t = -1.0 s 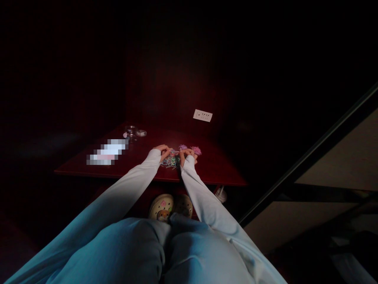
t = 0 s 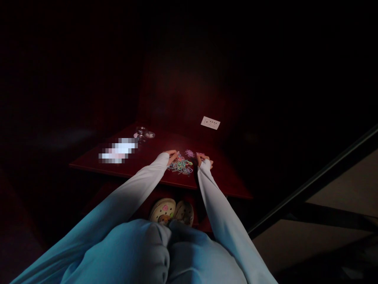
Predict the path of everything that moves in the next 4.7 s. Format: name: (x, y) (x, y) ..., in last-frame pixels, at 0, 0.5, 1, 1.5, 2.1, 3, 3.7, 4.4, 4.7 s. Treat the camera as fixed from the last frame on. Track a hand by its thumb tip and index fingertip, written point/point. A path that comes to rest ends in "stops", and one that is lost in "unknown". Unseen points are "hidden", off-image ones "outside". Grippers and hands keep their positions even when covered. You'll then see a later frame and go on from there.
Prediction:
left hand: (181, 150)/(176, 157) (177, 145)/(172, 155) (170, 152)/(165, 156) (175, 151)/(169, 159) (172, 149)/(169, 158) (175, 156)/(173, 162) (174, 159)/(173, 161) (170, 158)/(170, 158) (171, 157)/(173, 156)
right hand: (197, 152)/(196, 156) (199, 151)/(195, 154) (189, 159)/(192, 172) (200, 151)/(193, 166) (176, 166)/(171, 164) (184, 163)/(178, 165) (181, 165)/(175, 163) (175, 165)/(176, 164) (176, 165)/(176, 164)

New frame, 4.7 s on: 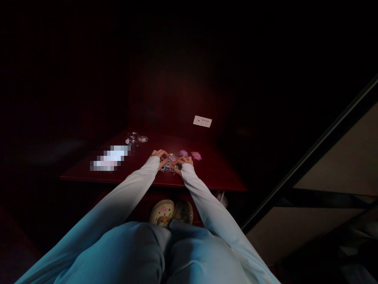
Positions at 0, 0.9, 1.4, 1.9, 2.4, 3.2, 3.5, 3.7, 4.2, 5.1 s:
small pink rubber band: hidden hidden hidden (180, 158) (180, 158) (184, 158) (185, 158) (187, 158) (185, 153) (177, 150)
left hand: (165, 160)/(167, 159) (172, 167)/(172, 165) (172, 166)/(171, 166) (171, 160)/(169, 161) (170, 159)/(169, 160) (170, 158)/(167, 161) (169, 157)/(165, 162) (168, 157)/(164, 161) (169, 151)/(165, 155) (173, 146)/(170, 151)
right hand: (171, 167)/(171, 166) (174, 163)/(174, 164) (173, 164)/(174, 165) (180, 157)/(175, 161) (179, 157)/(177, 158) (183, 155)/(181, 160) unknown

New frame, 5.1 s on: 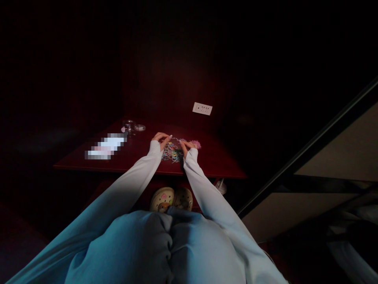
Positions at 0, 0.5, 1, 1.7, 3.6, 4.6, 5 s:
small pink rubber band: (176, 139) (177, 140) (185, 141) hidden hidden hidden hidden
left hand: (172, 134)/(169, 139) (173, 136)/(170, 141) (174, 140)/(171, 145) (176, 145)/(174, 148) (163, 141)/(165, 142) (168, 148)/(172, 151) (162, 144)/(165, 147)

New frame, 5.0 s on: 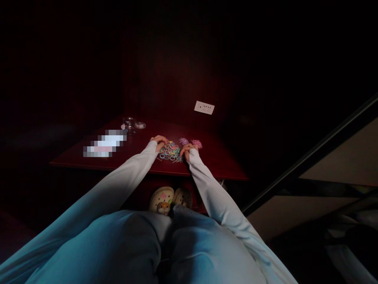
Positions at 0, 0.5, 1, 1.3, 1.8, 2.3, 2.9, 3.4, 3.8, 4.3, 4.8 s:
small pink rubber band: hidden hidden hidden (182, 155) (185, 151) (190, 144) hidden hidden hidden hidden hidden
left hand: (163, 143)/(165, 146) (160, 144)/(165, 144) (164, 144)/(167, 148) (164, 145)/(166, 149) (164, 144)/(166, 149) (165, 144)/(167, 148) (160, 143)/(164, 144) (165, 147)/(172, 147) (166, 144)/(170, 145) (163, 145)/(166, 144) (167, 151)/(167, 149)
right hand: (185, 150)/(180, 155) (185, 150)/(179, 149) (180, 155)/(181, 152) (178, 154)/(180, 156) (185, 149)/(184, 152) (187, 141)/(188, 144) (198, 144)/(195, 141) (186, 151)/(182, 148) (183, 150)/(178, 146) (176, 149)/(173, 148) (176, 149)/(173, 148)

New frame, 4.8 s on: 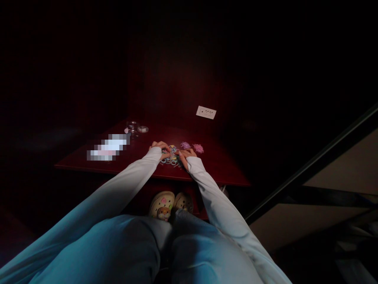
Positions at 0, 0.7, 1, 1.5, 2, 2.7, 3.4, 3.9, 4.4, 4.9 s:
small pink rubber band: hidden hidden hidden hidden hidden hidden (177, 152) (178, 151) (194, 145) (195, 146)
left hand: (169, 155)/(169, 153) (175, 155)/(169, 155) (172, 155)/(169, 155) (168, 153)/(172, 151) (170, 152)/(171, 153) (174, 154)/(172, 153) (174, 147)/(171, 150) (176, 150)/(172, 152) (174, 148)/(171, 151) (172, 144)/(170, 148)
right hand: (178, 153)/(174, 152) (178, 152)/(175, 154) (178, 153)/(175, 154) (179, 153)/(174, 154) (177, 154)/(174, 157) (176, 155)/(173, 157) (176, 156)/(176, 155) (175, 156)/(175, 155) (195, 146)/(193, 148) (195, 147)/(195, 150)

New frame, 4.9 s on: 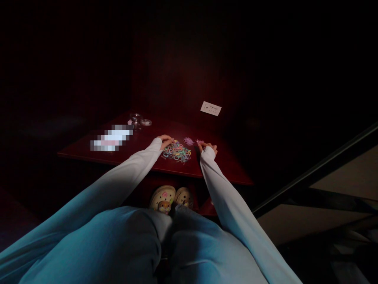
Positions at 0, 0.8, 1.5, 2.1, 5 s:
left hand: (175, 139)/(173, 142) (163, 140)/(166, 139) (167, 142)/(170, 138) (163, 143)/(170, 141) (171, 147)/(175, 144)
right hand: (198, 143)/(198, 146) (201, 144)/(197, 146) (186, 150)/(182, 144) (179, 146)/(175, 149) unknown

